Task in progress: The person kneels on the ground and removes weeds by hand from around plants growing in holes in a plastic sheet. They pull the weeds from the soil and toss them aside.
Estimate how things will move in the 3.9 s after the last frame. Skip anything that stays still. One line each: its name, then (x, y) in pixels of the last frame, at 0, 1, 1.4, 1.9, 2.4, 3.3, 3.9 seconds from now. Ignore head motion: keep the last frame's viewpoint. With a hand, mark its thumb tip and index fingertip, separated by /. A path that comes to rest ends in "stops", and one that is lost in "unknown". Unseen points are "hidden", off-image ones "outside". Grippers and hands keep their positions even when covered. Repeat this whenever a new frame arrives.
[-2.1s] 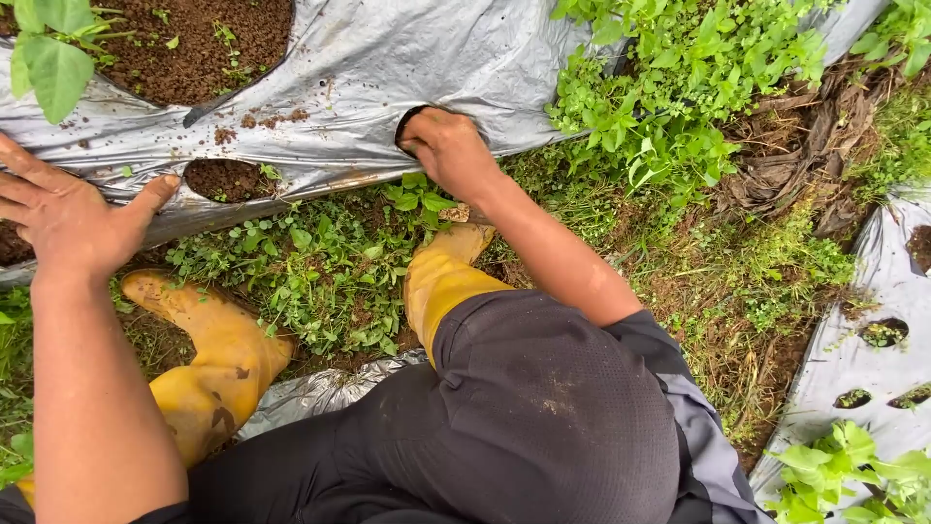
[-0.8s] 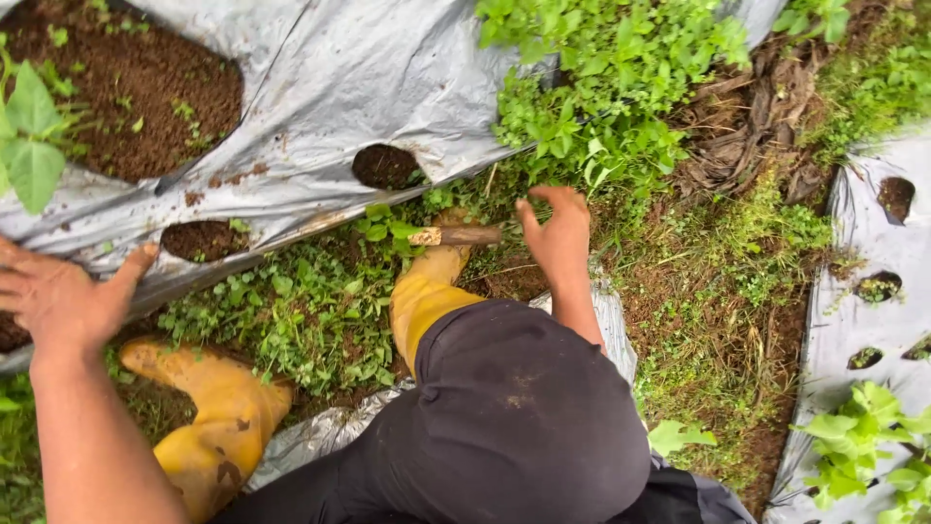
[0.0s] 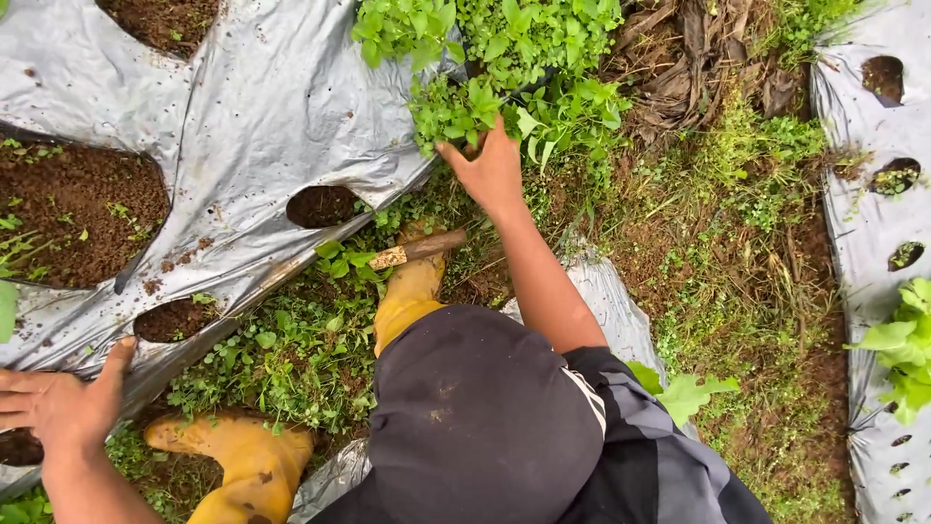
small-leaved weed clump: (454, 112) (481, 98) (453, 104) (490, 126) hidden hidden hidden
left hand: (125, 339)/(23, 384) (123, 338)/outside (124, 337)/outside (129, 340)/outside (129, 338)/outside (131, 344)/outside (129, 345)/outside
right hand: (434, 147)/(494, 114) (457, 117)/(482, 106) (449, 129)/(446, 109) (483, 146)/(511, 147) (476, 172)/(491, 147) (455, 119)/(468, 101) (473, 115)/(477, 111)

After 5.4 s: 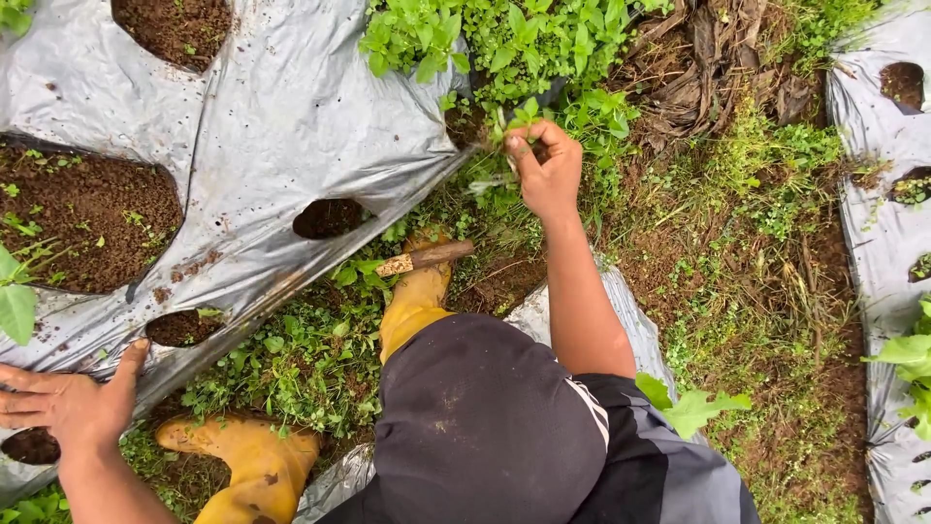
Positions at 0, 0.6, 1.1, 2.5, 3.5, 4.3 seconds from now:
left hand: (139, 342)/(10, 387) (145, 344)/outside (147, 345)/outside (139, 338)/(22, 386) (140, 341)/(28, 385) (145, 341)/(4, 380)
right hand: (512, 135)/(514, 148) (446, 113)/(440, 89) (472, 114)/(473, 108) (473, 130)/(470, 101) (445, 141)/(443, 133) (437, 123)/(456, 88)

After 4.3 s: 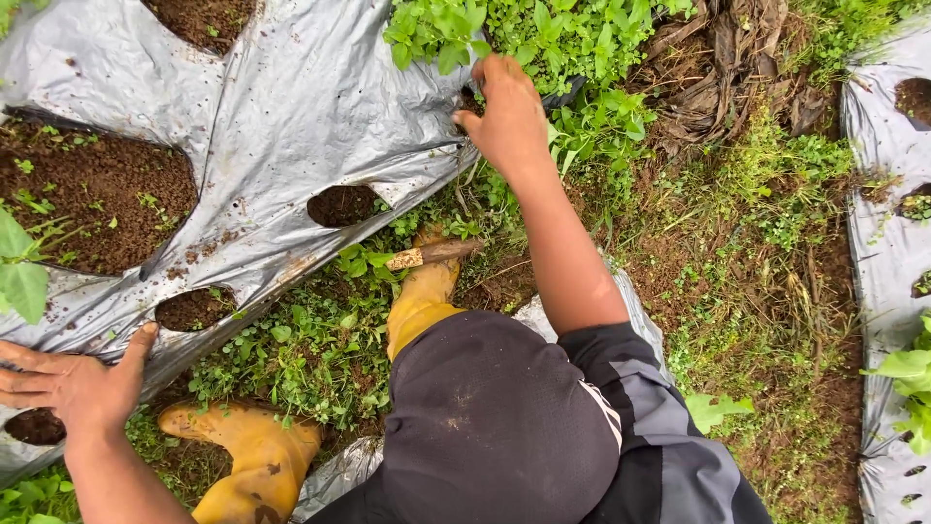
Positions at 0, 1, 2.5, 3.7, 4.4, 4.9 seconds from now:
broad-leaved weed clump: (439, 31) (472, 3) (493, 132) (483, 186) stops
right hand: (454, 121)/(476, 86) (462, 41)/(471, 27) (498, 170)/(528, 187) (449, 5)/outside (479, 15)/(500, 53) outside

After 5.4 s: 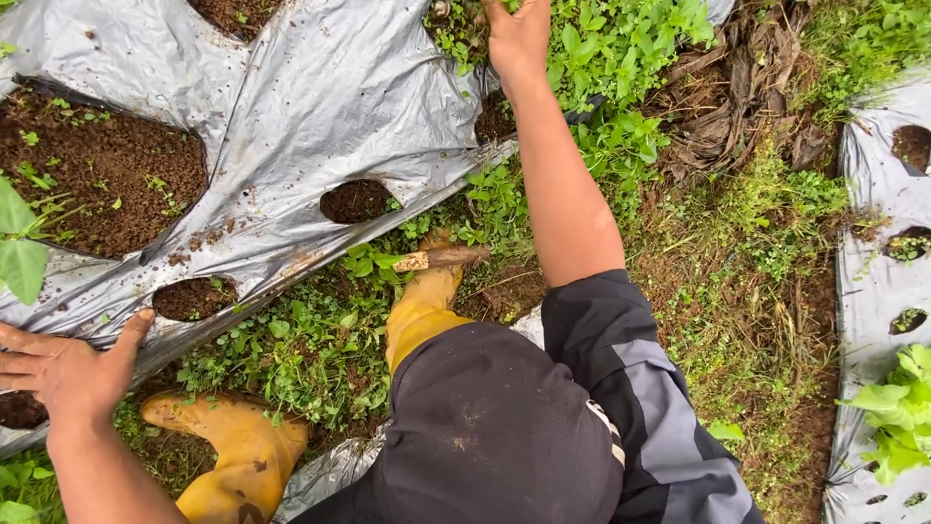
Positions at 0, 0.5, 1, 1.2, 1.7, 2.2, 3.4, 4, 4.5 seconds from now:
small weed tuft with soil: (458, 32) (458, 32) (458, 32) (457, 21) (489, 186) hidden hidden hidden hidden
left hand: (145, 313)/outside (146, 314)/outside (143, 315)/(9, 342) (148, 315)/(3, 339) (146, 313)/outside (149, 314)/(15, 341) (145, 311)/(6, 342) (141, 312)/(20, 344) (144, 315)/(7, 344)
right hand: outside (446, 25)/(493, 1) (461, 53)/(482, 76) (435, 46)/(462, 28) (482, 184)/(497, 202) (448, 16)/outside (467, 193)/(509, 208) (458, 3)/(456, 2) (477, 1)/(473, 3)

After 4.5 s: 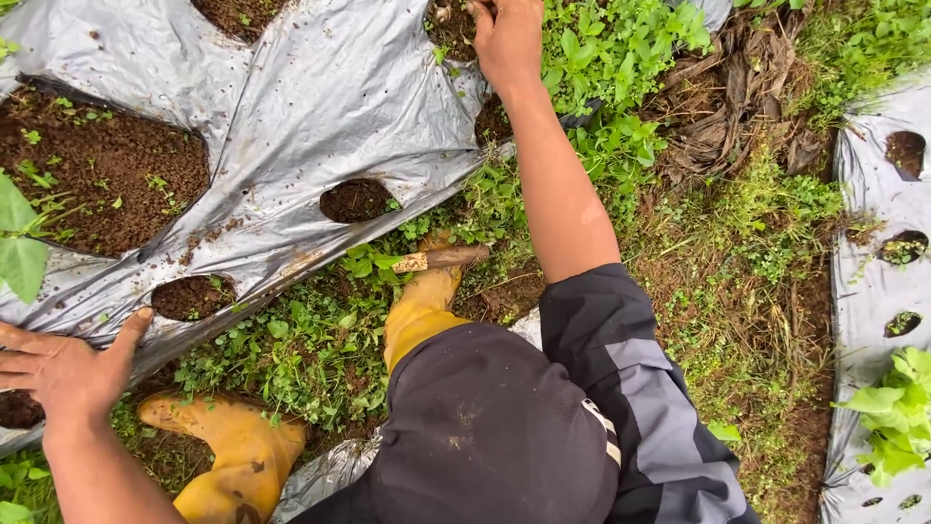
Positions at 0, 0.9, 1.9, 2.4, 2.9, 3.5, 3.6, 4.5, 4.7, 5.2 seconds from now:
left hand: (141, 313)/(1, 341) (142, 312)/(25, 342) (141, 311)/(33, 345) (144, 312)/(13, 341) (144, 316)/outside (143, 311)/(6, 342) (146, 314)/(15, 341) (147, 309)/(66, 340) (145, 311)/(24, 339) (143, 310)/(55, 345)
right hand: (479, 3)/(475, 5) (480, 39)/(476, 41) (497, 26)/(491, 29) (473, 16)/(474, 25) (470, 27)/(497, 32) (473, 50)/(486, 77) (480, 57)/(499, 79) (518, 54)/outside (537, 46)/(527, 35) (564, 77)/(549, 75)

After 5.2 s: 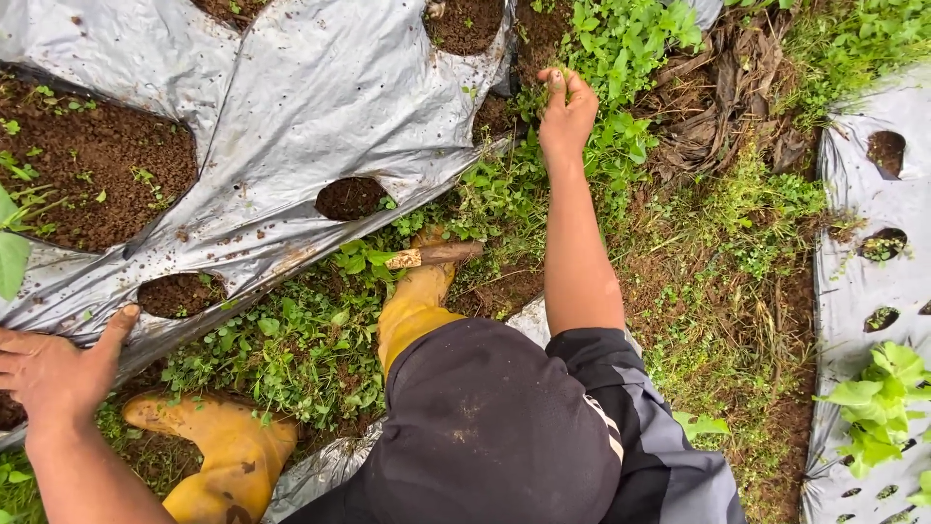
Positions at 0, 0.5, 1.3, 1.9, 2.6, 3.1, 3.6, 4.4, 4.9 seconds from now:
left hand: (125, 307)/(33, 345) (122, 309)/outside (124, 304)/(3, 340) (128, 307)/(42, 338) (122, 304)/(41, 340) (119, 305)/(11, 339) (126, 306)/outside unknown
right hand: (555, 74)/(540, 71) (514, 67)/(536, 87) (519, 98)/(564, 80) (595, 87)/(591, 87) (515, 124)/(538, 106) (533, 189)/(523, 189) (505, 185)/(501, 170) (591, 71)/(585, 92) (567, 59)/(592, 45)

